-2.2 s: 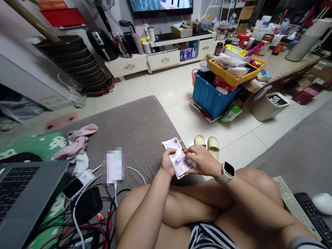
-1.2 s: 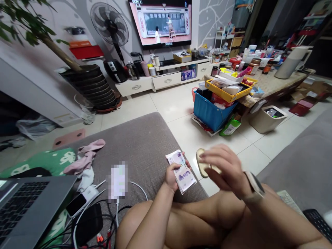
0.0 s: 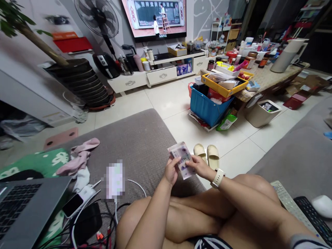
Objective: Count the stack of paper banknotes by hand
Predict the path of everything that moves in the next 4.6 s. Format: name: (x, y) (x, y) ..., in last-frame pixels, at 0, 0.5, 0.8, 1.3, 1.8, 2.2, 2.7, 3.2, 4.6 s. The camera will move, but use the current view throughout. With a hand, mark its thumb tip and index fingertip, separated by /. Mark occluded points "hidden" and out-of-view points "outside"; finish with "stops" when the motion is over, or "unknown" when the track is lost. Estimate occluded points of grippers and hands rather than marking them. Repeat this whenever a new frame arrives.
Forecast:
stack of paper banknotes: (182, 160) (181, 155) (186, 157) (187, 157) (187, 158) (187, 156) (187, 156) (183, 157) (181, 156)
left hand: (180, 158)/(180, 151) (181, 156)/(185, 155) (184, 157)/(187, 157) (186, 159)/(190, 158) (188, 160)/(192, 160) (184, 158)/(188, 159) (187, 161)/(189, 161) (182, 159)/(183, 157) (178, 157)/(181, 156)
right hand: (186, 163)/(184, 163) (187, 161)/(184, 157) (191, 154)/(188, 156) (190, 158)/(189, 156) (192, 157)/(189, 157) (192, 154)/(188, 154) (189, 158)/(189, 156) (191, 153)/(193, 155) (190, 155)/(191, 160)

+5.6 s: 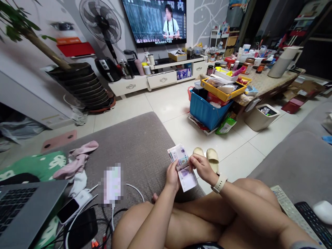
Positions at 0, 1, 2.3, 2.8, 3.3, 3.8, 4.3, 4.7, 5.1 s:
right hand: (191, 158)/(191, 166) (191, 156)/(195, 160) (191, 156)/(195, 160) (192, 156)/(195, 163) (192, 156)/(194, 163) (192, 155)/(195, 159) (192, 155)/(195, 162) stops

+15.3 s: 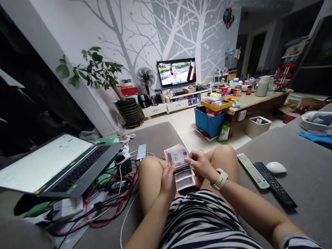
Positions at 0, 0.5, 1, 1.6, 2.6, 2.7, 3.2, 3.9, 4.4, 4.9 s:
stack of paper banknotes: (181, 167) (196, 193) (192, 199) (193, 202) (192, 201) (193, 202) (193, 203) (195, 206) (195, 205) (194, 203)
left hand: (178, 162)/(180, 160) (191, 184)/(193, 178) (184, 189)/(188, 184) (186, 190)/(189, 187) (186, 195)/(190, 189) (188, 197)/(192, 191) (188, 197)/(192, 194) (188, 197)/(192, 192) (192, 199)/(194, 191) (188, 195)/(191, 188)
right hand: (185, 159)/(191, 163) (202, 180)/(208, 185) (201, 189)/(201, 190) (207, 187)/(204, 197) (201, 189)/(204, 193) (201, 189)/(204, 193) (201, 191)/(202, 196) (205, 188)/(204, 196) (200, 187)/(205, 194) (200, 188)/(205, 193)

